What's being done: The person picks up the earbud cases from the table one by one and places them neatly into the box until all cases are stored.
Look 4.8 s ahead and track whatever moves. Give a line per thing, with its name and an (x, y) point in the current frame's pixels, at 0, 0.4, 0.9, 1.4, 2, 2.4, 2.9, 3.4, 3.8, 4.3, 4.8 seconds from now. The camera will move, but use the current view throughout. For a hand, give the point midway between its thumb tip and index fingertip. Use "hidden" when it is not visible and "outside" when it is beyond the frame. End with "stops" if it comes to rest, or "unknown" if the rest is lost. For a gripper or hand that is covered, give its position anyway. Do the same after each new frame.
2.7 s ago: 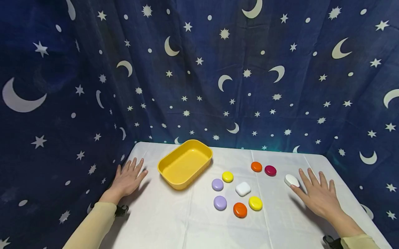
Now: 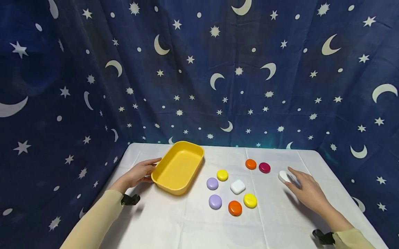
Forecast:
yellow plastic box: (178, 167) (178, 173) (177, 177) (177, 177) (177, 178) (177, 186) (177, 190) stops
left hand: (159, 164) (158, 172) (157, 174) (162, 163) (163, 166) (161, 173) (160, 178) stops

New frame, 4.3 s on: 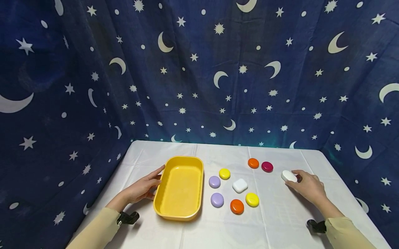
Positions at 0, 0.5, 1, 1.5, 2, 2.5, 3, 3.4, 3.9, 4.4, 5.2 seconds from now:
white oval earbud case: (289, 176) (289, 177) (274, 167) (238, 160) (207, 162) (186, 175) (181, 186) stops
right hand: (294, 179) (294, 180) (275, 169) (239, 162) (208, 164) (187, 177) (183, 188) (185, 180) (207, 167) (238, 161) (270, 163)

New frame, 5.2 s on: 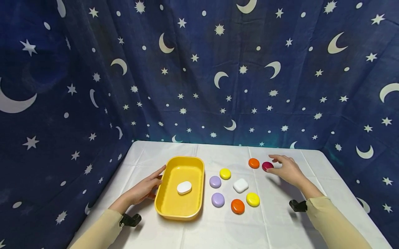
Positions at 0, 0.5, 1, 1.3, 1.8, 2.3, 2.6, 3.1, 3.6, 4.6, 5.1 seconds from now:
magenta round earbud case: (267, 167) (267, 167) (267, 167) (267, 167) (268, 166) (267, 166) (268, 166) (266, 162) (245, 158) (196, 168) (178, 175)
right hand: (270, 163) (271, 166) (270, 167) (270, 168) (270, 168) (270, 168) (270, 168) (267, 163) (246, 159) (196, 171) (178, 179)

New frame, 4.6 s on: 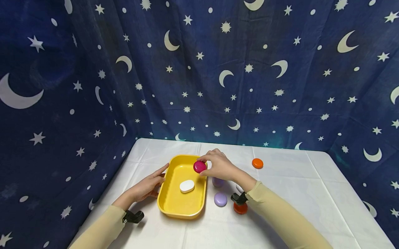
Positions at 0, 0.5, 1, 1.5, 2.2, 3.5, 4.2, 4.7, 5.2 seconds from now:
magenta round earbud case: (199, 167) (181, 174) (175, 183) stops
right hand: (199, 170) (181, 177) (175, 184) (183, 176) (220, 162) (261, 159) (260, 162) stops

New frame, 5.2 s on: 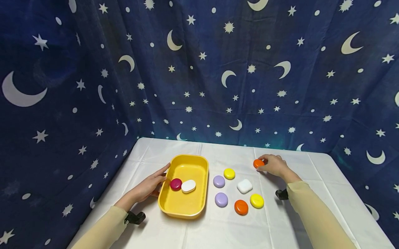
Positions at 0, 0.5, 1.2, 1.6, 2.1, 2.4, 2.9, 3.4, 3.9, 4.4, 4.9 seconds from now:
orange round earbud case: (259, 164) (257, 163) (227, 158) (209, 167) (195, 181) (194, 188) (190, 206) stops
right hand: (260, 166) (257, 165) (228, 159) (210, 169) (198, 184) (197, 191) (197, 184) (210, 172) (226, 168) (240, 179) (255, 190)

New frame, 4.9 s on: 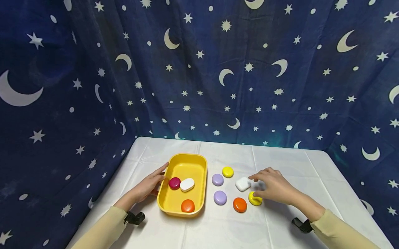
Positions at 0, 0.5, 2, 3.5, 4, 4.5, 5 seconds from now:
yellow round earbud case: (255, 199) (255, 199) (254, 194) (197, 180) (195, 190) stops
right hand: (253, 188) (256, 198) (255, 197) (198, 183) (196, 188) (203, 177) (213, 171)

